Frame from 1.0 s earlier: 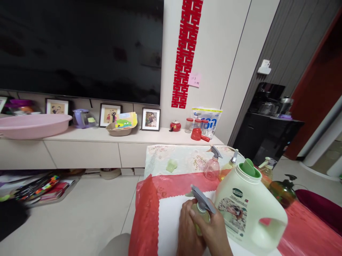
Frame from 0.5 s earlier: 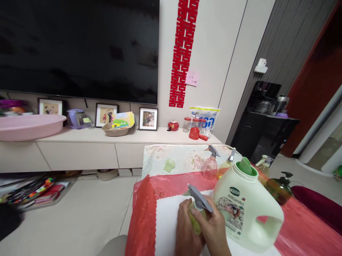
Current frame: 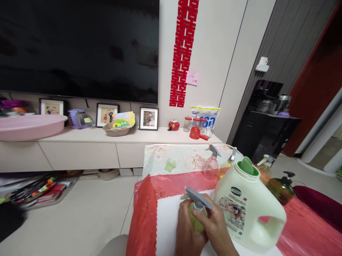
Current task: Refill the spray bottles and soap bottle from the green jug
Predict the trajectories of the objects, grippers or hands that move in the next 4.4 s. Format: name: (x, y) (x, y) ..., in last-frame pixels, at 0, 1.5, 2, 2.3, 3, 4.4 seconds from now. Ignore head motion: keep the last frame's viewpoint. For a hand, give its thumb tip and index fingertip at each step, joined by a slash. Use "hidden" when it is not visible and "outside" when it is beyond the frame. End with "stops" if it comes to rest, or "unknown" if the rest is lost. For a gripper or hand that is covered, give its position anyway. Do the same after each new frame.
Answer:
yellow-green spray bottle body: (197, 220) (195, 221) (194, 220) (195, 220) hidden (178, 203)
grey trigger spray head with green lever: (198, 199) (197, 204) (199, 204) (200, 204) (200, 205) outside
right hand: (194, 208)/(190, 197) (197, 209)/(207, 182) (196, 207)/(205, 181) (196, 209)/(200, 182) (198, 208)/(195, 187) outside

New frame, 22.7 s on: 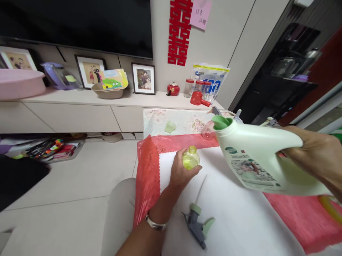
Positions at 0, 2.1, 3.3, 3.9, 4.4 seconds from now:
yellow-green spray bottle body: (190, 160) (193, 163) stops
grey trigger spray head with green lever: (197, 226) (248, 201) (224, 148) (205, 149) (203, 151)
large pale green detergent jug: (266, 159) (252, 154) stops
left hand: (200, 167)/(186, 149) (199, 165)/(192, 150) (198, 161)/(197, 151) (197, 159)/(197, 151) (196, 159)/(196, 152)
right hand: (285, 148)/(274, 137) (243, 203)/(237, 179) (223, 146)/(217, 145) (199, 146)/(198, 147) (197, 157)/(200, 161)

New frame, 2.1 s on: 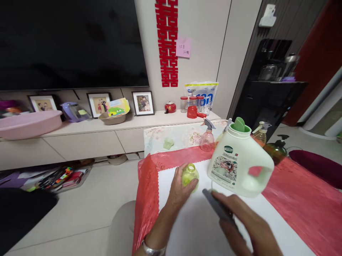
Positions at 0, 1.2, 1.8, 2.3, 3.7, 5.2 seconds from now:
grey trigger spray head with green lever: (220, 210) (205, 160) (193, 163) (192, 164) stops
left hand: (195, 179)/(188, 164) (193, 175)/(192, 165) (191, 173)/(192, 164) (190, 173)/(192, 166) (191, 176)/(190, 165) (189, 175)/(189, 166)
right hand: (227, 215)/(218, 190) (206, 157)/(204, 157) (188, 160)/(190, 161) (189, 171)/(195, 175) (189, 170)/(191, 167) (202, 186)/(197, 176)

